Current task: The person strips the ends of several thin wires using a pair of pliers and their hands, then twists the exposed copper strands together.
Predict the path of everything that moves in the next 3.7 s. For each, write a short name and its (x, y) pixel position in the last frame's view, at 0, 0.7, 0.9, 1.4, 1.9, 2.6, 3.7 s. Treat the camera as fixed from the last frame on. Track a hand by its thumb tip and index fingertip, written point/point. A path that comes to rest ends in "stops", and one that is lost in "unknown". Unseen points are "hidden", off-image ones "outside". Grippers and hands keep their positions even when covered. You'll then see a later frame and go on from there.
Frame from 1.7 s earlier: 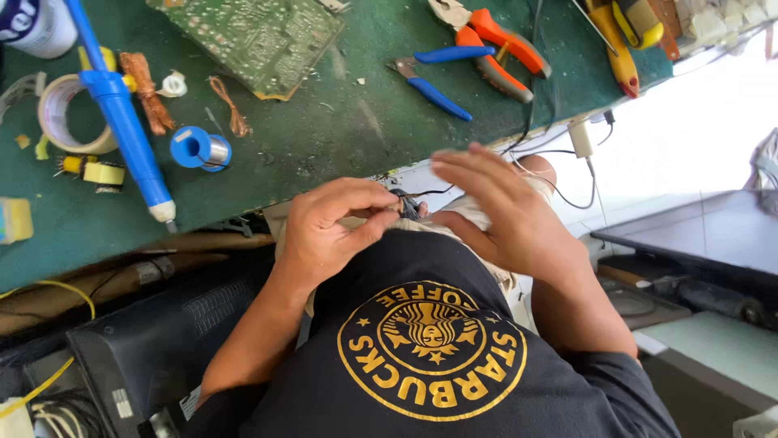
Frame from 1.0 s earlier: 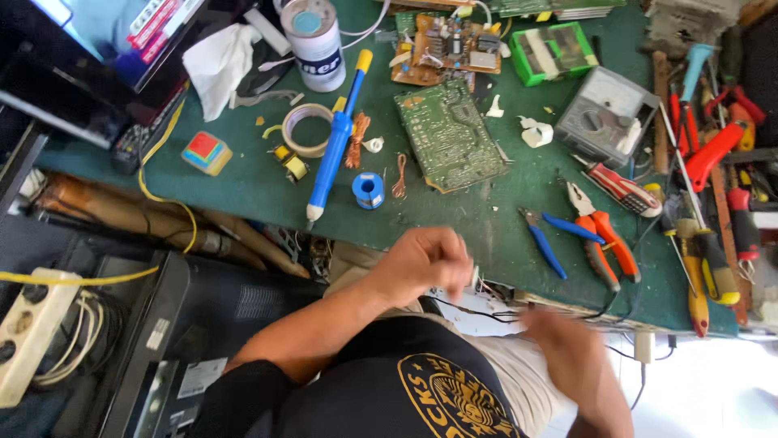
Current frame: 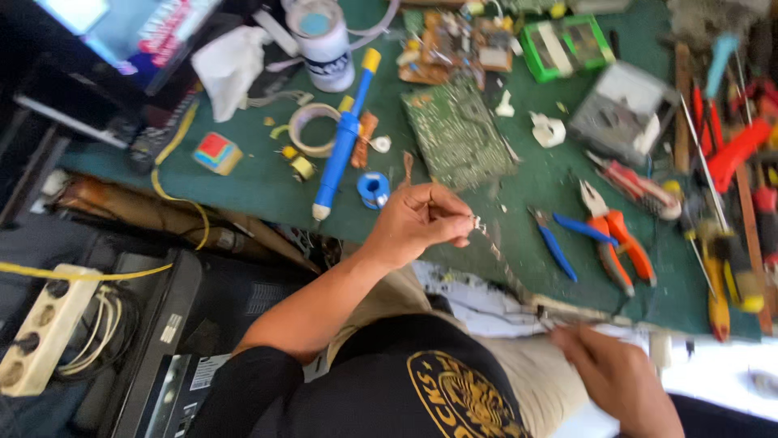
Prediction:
small white plastic bobbin: (477, 224) (506, 273) (508, 286) (496, 268) (477, 238) (495, 269) (471, 301)
thin copper wire strand: (501, 259) (510, 285) (512, 294) (502, 278) (493, 262) (502, 292) (575, 298)
left hand: (466, 225)/(465, 218) (499, 283)/(502, 266) (497, 292)/(499, 275) (491, 269)/(489, 265) (470, 239)/(464, 228) (495, 273)/(488, 265) (460, 283)/(455, 272)
right hand: (559, 345)/(565, 353) (510, 297)/(524, 264) (516, 291)/(514, 288) (548, 290)/(547, 286) (542, 320)/(535, 312) (519, 289)/(518, 285) (596, 306)/(586, 304)

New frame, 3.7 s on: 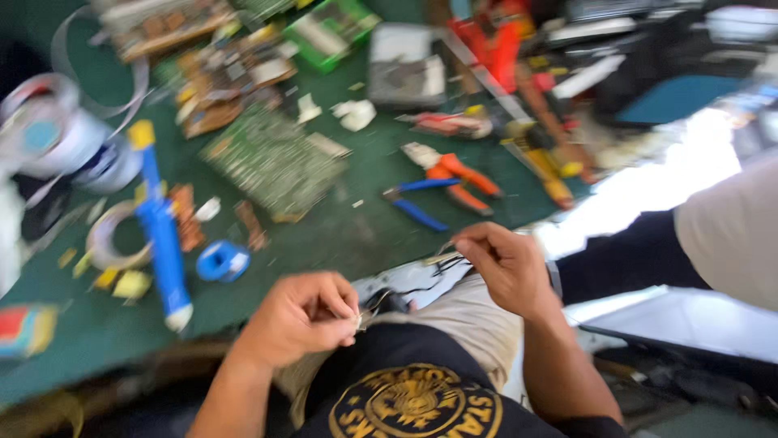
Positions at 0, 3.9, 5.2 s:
thin copper wire strand: (435, 258) hidden (450, 234)
right hand: (454, 253)/(449, 254) (412, 319)/(402, 318) (499, 236)/(489, 234)

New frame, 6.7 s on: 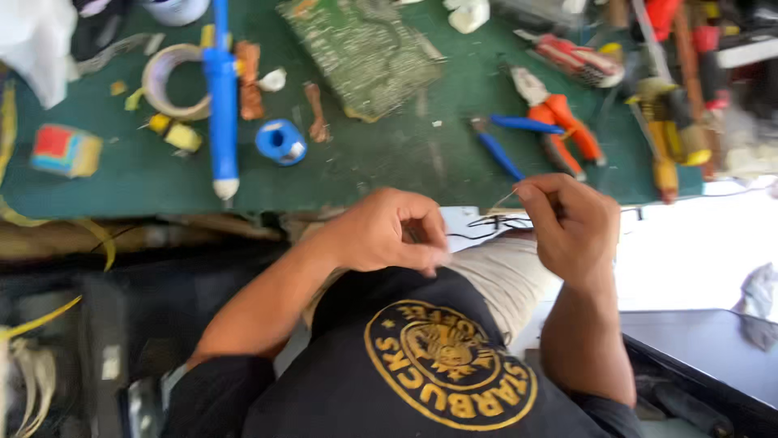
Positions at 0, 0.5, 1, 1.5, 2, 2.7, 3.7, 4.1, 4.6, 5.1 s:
thin copper wire strand: (501, 201) (499, 248) hidden hidden hidden (502, 204) (470, 192) (471, 186) (465, 188) (467, 181)
small looped copper wire bundle: (317, 112) (317, 112) (317, 112) (317, 112) (317, 112) (305, 99) (438, 204) (440, 199) (438, 191) (443, 193)
left hand: (437, 239)/(433, 233) (299, 87)/(297, 89) (429, 198)/(441, 197) (423, 252)/(432, 259) (336, 105)/(279, 131) (301, 127)/(289, 119) (431, 226)/(436, 225) (420, 208)/(430, 220) (420, 197)/(439, 209) (427, 203)/(441, 212)
right hand: (522, 197)/(513, 197) (529, 237)/(523, 238) (517, 207)/(516, 202) (512, 204)/(512, 199) (511, 200)/(510, 198) (521, 192)/(520, 187) (499, 186)/(488, 181) (494, 185)/(487, 177) (490, 186)/(486, 178) (484, 186)/(479, 178)

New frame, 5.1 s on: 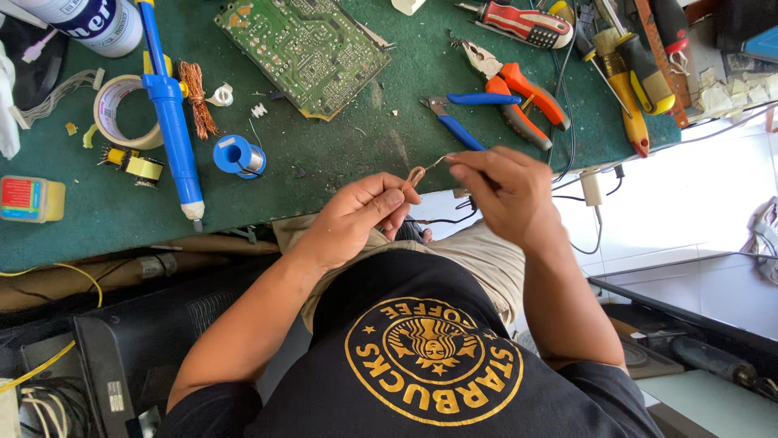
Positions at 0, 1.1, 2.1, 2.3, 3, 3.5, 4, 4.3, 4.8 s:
thin copper wire strand: (435, 163) hidden hidden hidden hidden (399, 176) hidden hidden hidden
small looped copper wire bundle: (413, 179) (359, 140) (404, 215) (405, 210) (390, 224) (408, 170) (408, 157) (405, 163) (401, 159)
left hand: (399, 192)/(414, 198) (365, 159)/(385, 167) (397, 214)/(405, 226) (400, 205)/(400, 221) (372, 184)/(383, 176) (383, 191)/(387, 162) (399, 172)/(401, 152) (394, 171)/(405, 165) (385, 172)/(394, 179)
right hand: (453, 166)/(446, 158) (400, 203)/(400, 208) (424, 212)/(407, 198) (409, 228)/(392, 188) (437, 218)/(405, 216) (439, 165)/(427, 164) (423, 160)/(414, 153) (424, 168)/(412, 162) (436, 155)/(429, 147)

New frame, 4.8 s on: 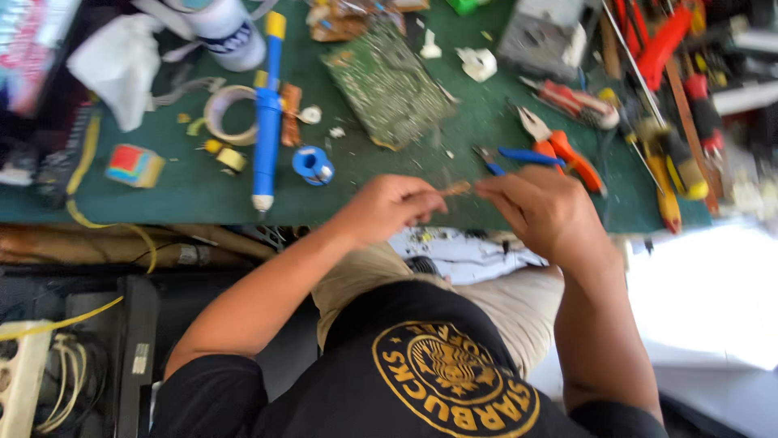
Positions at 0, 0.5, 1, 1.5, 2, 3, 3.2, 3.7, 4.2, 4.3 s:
thin copper wire strand: hidden (466, 165) (459, 159) (449, 199) (463, 190) (450, 203) (448, 202) (444, 202) (463, 208) (437, 190)
small looped copper wire bundle: (455, 190) (438, 162) (446, 156) (441, 150) (455, 192) (417, 160) (410, 152) stops
left hand: (436, 200)/(442, 208) (425, 180)/(435, 185) (443, 176)/(452, 170) (427, 168)/(435, 177) (442, 200)/(452, 208) (418, 165)/(414, 150) (443, 187)/(451, 186) (421, 176)/(436, 179) (434, 213)/(446, 234) (390, 159)/(406, 155)
right hand: (486, 191)/(481, 183) (494, 168)/(495, 165) (449, 188)/(449, 186) (472, 189)/(469, 185) (477, 183)/(469, 167) (486, 181)/(474, 182) (474, 187)/(463, 190) (464, 210)/(455, 207) (485, 180)/(483, 174) (450, 218)/(449, 217)

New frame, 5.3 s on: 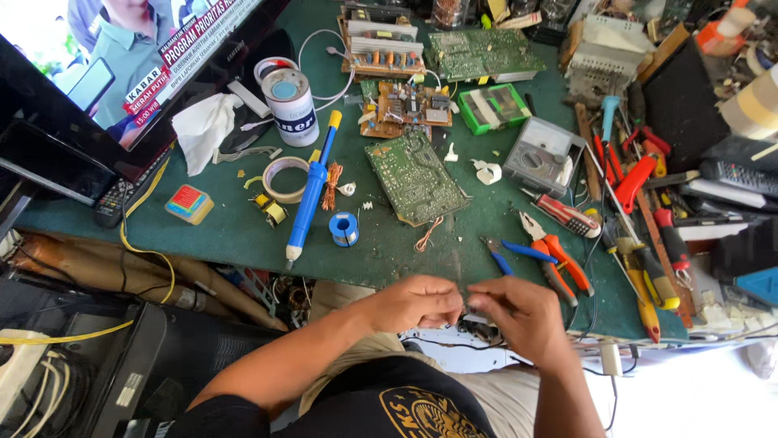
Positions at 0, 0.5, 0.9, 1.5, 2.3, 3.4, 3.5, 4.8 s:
thin copper wire strand: (464, 298) (454, 300) (462, 293) (463, 309) (463, 287) (455, 295) (456, 293) (467, 274)
left hand: (459, 299)/(451, 323) (463, 279)/(468, 275) (458, 299)/(454, 321) (457, 307)/(458, 318) (454, 298)/(456, 284) (451, 291)/(452, 310) (449, 287)/(454, 306) (455, 283)/(446, 270)
right hand: (475, 302)/(473, 293) (460, 312)/(456, 305) (469, 308)/(466, 296) (466, 310)/(468, 313) (472, 292)/(472, 295) (462, 293)/(455, 289) (465, 291)/(458, 288) (491, 281)/(478, 271)

